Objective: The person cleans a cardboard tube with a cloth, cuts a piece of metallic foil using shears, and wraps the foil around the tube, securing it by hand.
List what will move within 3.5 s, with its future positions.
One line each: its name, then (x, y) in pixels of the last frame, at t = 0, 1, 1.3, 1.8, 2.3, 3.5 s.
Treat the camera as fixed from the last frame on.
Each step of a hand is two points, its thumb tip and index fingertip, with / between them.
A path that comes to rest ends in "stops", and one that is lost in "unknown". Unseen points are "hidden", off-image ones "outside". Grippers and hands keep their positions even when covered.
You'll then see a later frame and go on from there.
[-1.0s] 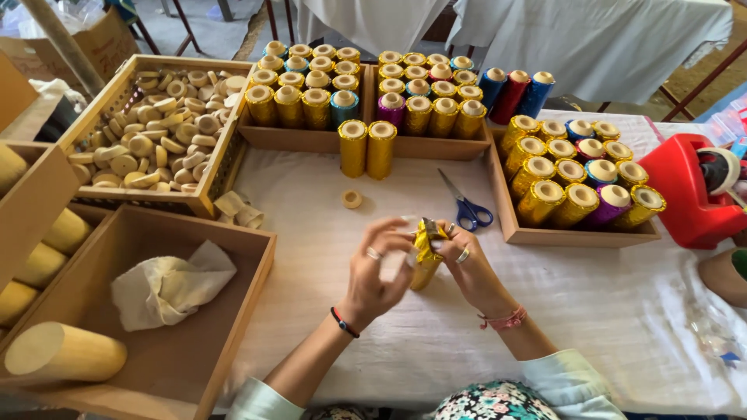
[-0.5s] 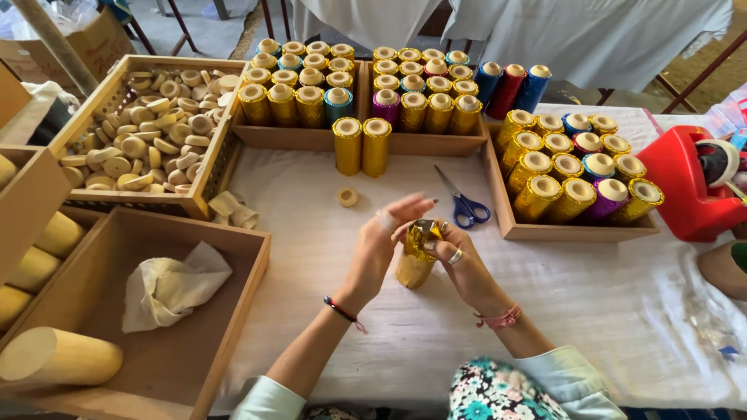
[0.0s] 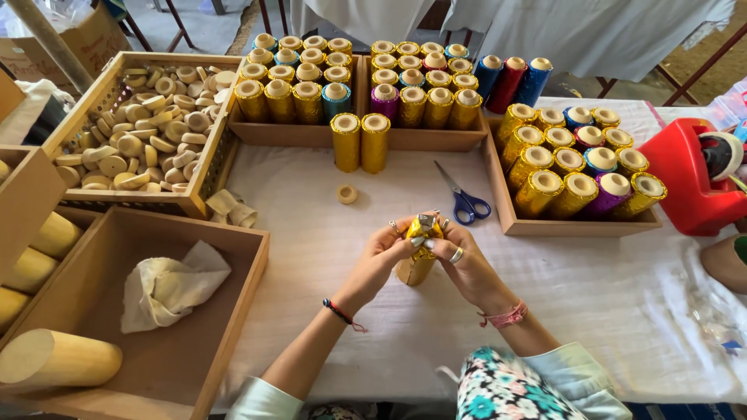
left hand: (415, 244)/(431, 219) (409, 238)/(403, 202) (404, 239)/(403, 217) (399, 236)/(413, 231) (411, 252)/(415, 239) (410, 236)/(411, 224)
right hand: (433, 243)/(415, 225) (431, 244)/(421, 233) (429, 239)/(425, 231) (431, 243)/(427, 239) (432, 244)/(429, 222) (438, 249)/(440, 230)

